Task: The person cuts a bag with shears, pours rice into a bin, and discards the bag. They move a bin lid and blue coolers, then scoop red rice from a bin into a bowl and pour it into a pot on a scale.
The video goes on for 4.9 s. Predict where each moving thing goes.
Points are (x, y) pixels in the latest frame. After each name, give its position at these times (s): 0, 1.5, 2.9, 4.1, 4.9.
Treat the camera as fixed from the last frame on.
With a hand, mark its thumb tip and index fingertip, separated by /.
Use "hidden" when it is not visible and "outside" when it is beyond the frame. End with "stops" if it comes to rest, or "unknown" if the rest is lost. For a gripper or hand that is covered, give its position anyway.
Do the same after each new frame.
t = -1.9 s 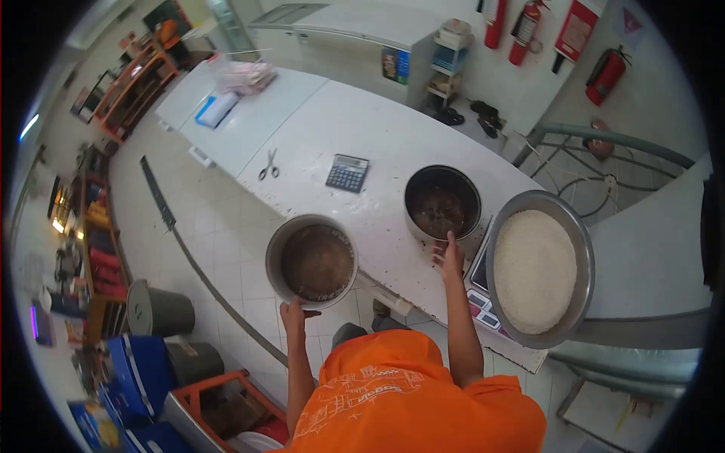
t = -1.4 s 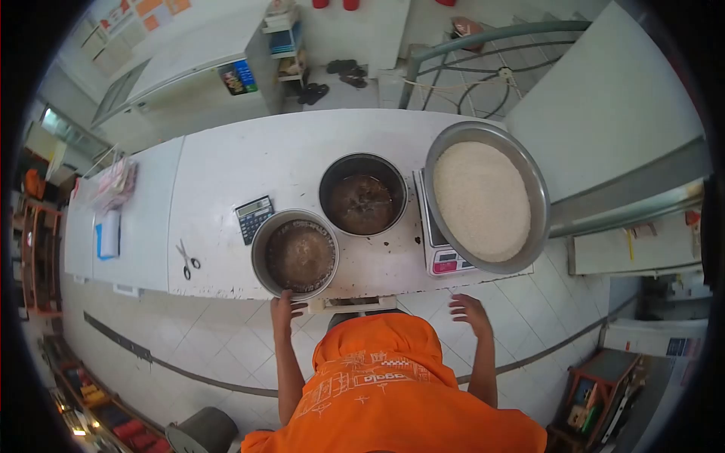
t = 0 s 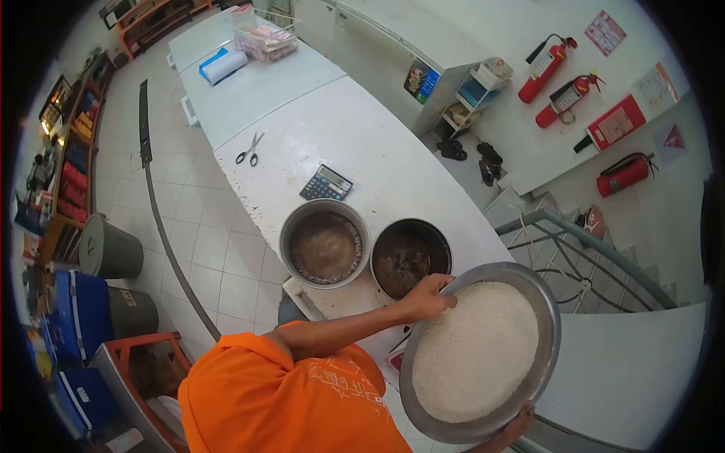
metal pot with dark lining: (410, 259) (410, 259) (476, 349) (470, 317) (470, 317)
metal basin of white rice: (479, 352) (318, 110) stops
pink and white digital scale: (399, 357) (399, 357) (399, 357) (426, 335) (435, 330)
left hand: (453, 301)/(455, 299) (273, 92)/(274, 94) (251, 313)/(251, 317) (245, 350)/(247, 348) (222, 351)/(223, 351)
right hand: (529, 401)/(527, 400) (373, 114)/(381, 120) (472, 389)/(463, 386) (423, 386)/(431, 380) (424, 379)/(427, 373)

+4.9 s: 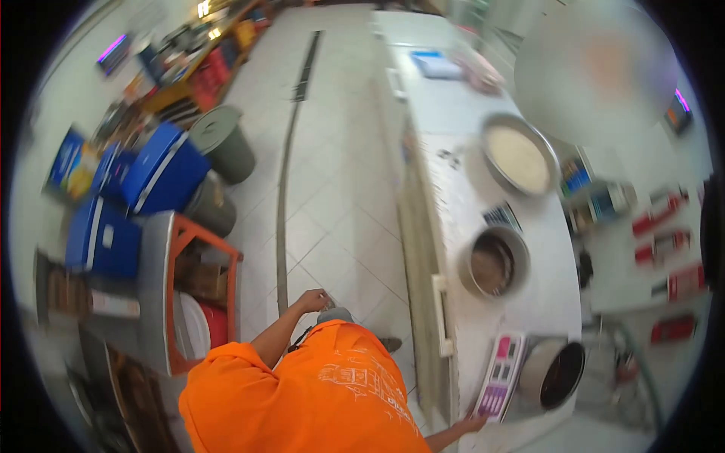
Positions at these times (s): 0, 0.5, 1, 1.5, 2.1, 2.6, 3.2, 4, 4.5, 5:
large blue cooler: (165, 170) (165, 170) (165, 170) (165, 170) (164, 180) (165, 182) (172, 172) (201, 110) (200, 105) (194, 111)
round grey bin lid: hidden hidden hidden hidden hidden (131, 118) (131, 118) (131, 118) (131, 118) (163, 177)
left hand: (328, 299)/(326, 300) (238, 287)/(239, 290) (200, 237)/(203, 237) (145, 195)/(144, 196) (120, 180)/(126, 192) (120, 183)/(128, 191) (125, 173)/(134, 183) (157, 101)/(157, 116) (160, 100)/(161, 110) (192, 174)/(195, 181)
right hand: (486, 412)/(488, 409) (406, 330)/(407, 332) (343, 176)/(343, 180) (190, 122)/(193, 127) (164, 124)/(173, 127) (172, 122)/(179, 132) (179, 121)/(185, 130) (223, 86)/(224, 93) (223, 88)/(225, 94) (230, 106)/(234, 110)

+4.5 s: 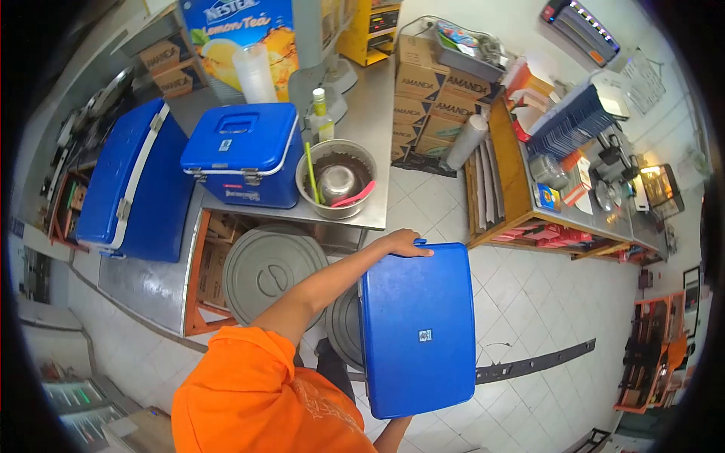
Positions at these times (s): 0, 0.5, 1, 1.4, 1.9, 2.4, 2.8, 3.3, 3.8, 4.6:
large blue cooler: (418, 330) (405, 322) stops
round grey bin lid: (274, 279) (263, 281) (246, 292) (242, 312) (250, 355) (253, 407) (238, 426) (191, 431) (152, 419) (115, 402)
grey bin of red rice: (278, 294) (290, 294) (296, 286) (291, 292) (288, 330) (276, 378) (258, 401) (217, 411) (173, 409) (158, 406)
left hand: (430, 256)/(414, 246) (277, 325)/(271, 325) (262, 335)/(269, 334) (265, 350)/(269, 345) (290, 392)/(291, 388) (264, 436)/(269, 434) (244, 449)/(249, 449) outside (170, 445)/(176, 447) (136, 437)/(140, 435)
right hand: (426, 387)/(418, 383) (367, 410)/(362, 410) (342, 443)/(344, 443) (359, 439)/(360, 438) (337, 341)/(340, 340) (297, 370)/(318, 360) (265, 390)/(282, 380) (198, 399)/(202, 388) (147, 390)/(149, 386) (107, 385)/(108, 378)

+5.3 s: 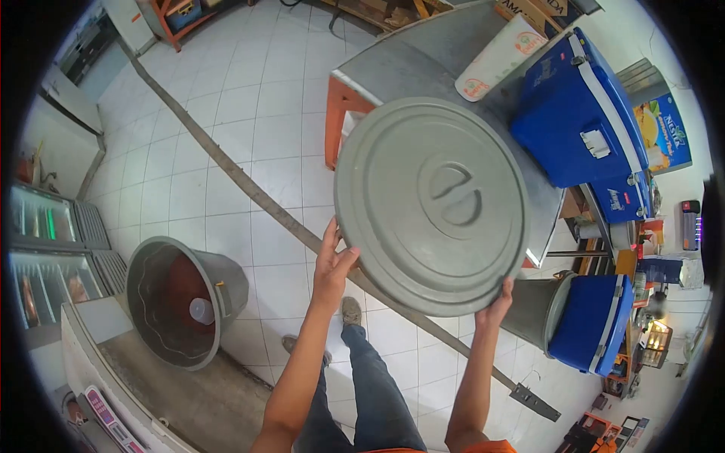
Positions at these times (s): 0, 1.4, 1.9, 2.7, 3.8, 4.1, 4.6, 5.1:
round grey bin lid: (432, 206) (419, 122) (419, 122) hidden hidden hidden hidden hidden
small translucent plastic bowl: (202, 310) (202, 310) (202, 310) (198, 311) (186, 314) (176, 300) (83, 328) hidden
left hand: (355, 252)/(339, 218) (279, 384)/(273, 379) (255, 400)/(248, 396) (164, 361)/(166, 363) (146, 351)/(145, 353) (147, 354)/(148, 356) (145, 360)/(144, 363) (170, 371)/(152, 373)
right hand: (509, 278)/(507, 267) (456, 231)/(464, 234) (257, 327)/(259, 326) (202, 326)/(187, 316) (173, 307)/(174, 307) (161, 297)/(165, 296) (69, 337)/(75, 327) unknown

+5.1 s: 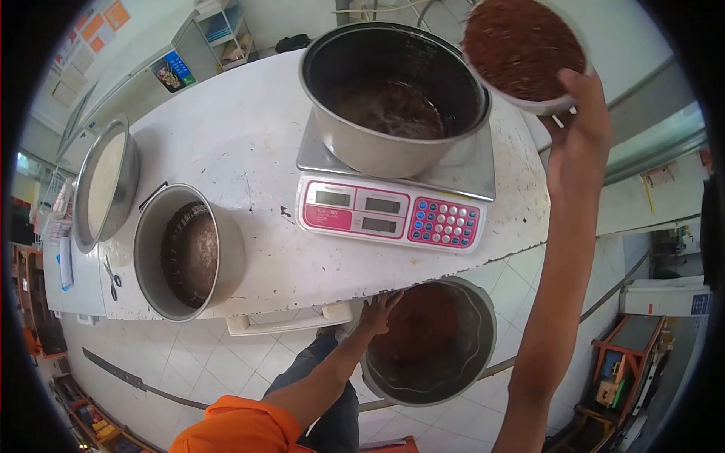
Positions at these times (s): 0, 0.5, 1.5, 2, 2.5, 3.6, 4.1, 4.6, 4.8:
small translucent plastic bowl: (527, 53) (395, 36) (419, 330) (410, 337) (507, 328) (547, 140) (433, 340) (394, 334) (414, 342)
left hand: (386, 323)/(401, 292) (385, 324)/(399, 292) (395, 310)/(404, 292) stops
right hand: (572, 76)/(566, 57) (417, 74)/(391, 8) (411, 338)/(422, 324) (422, 342)/(420, 332) (527, 349)/(521, 329) (511, 140)/(581, 134) (431, 340)/(451, 339) (407, 338)/(413, 327) (426, 350)/(428, 339)

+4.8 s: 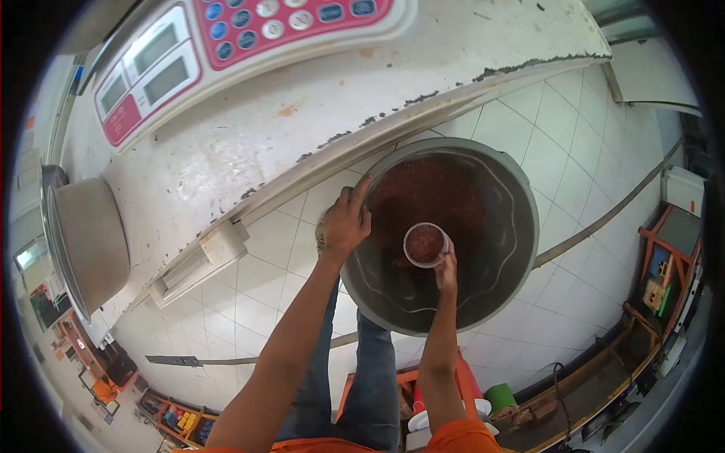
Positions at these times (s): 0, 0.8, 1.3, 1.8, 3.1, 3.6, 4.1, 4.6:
left hand: (364, 211)/(367, 177) (359, 217)/(359, 178) (359, 213)/(356, 185) (359, 213)/(355, 190) (362, 212)/(359, 202) (360, 211)/(357, 195) (357, 211)/(355, 186) (355, 211)/(353, 183)

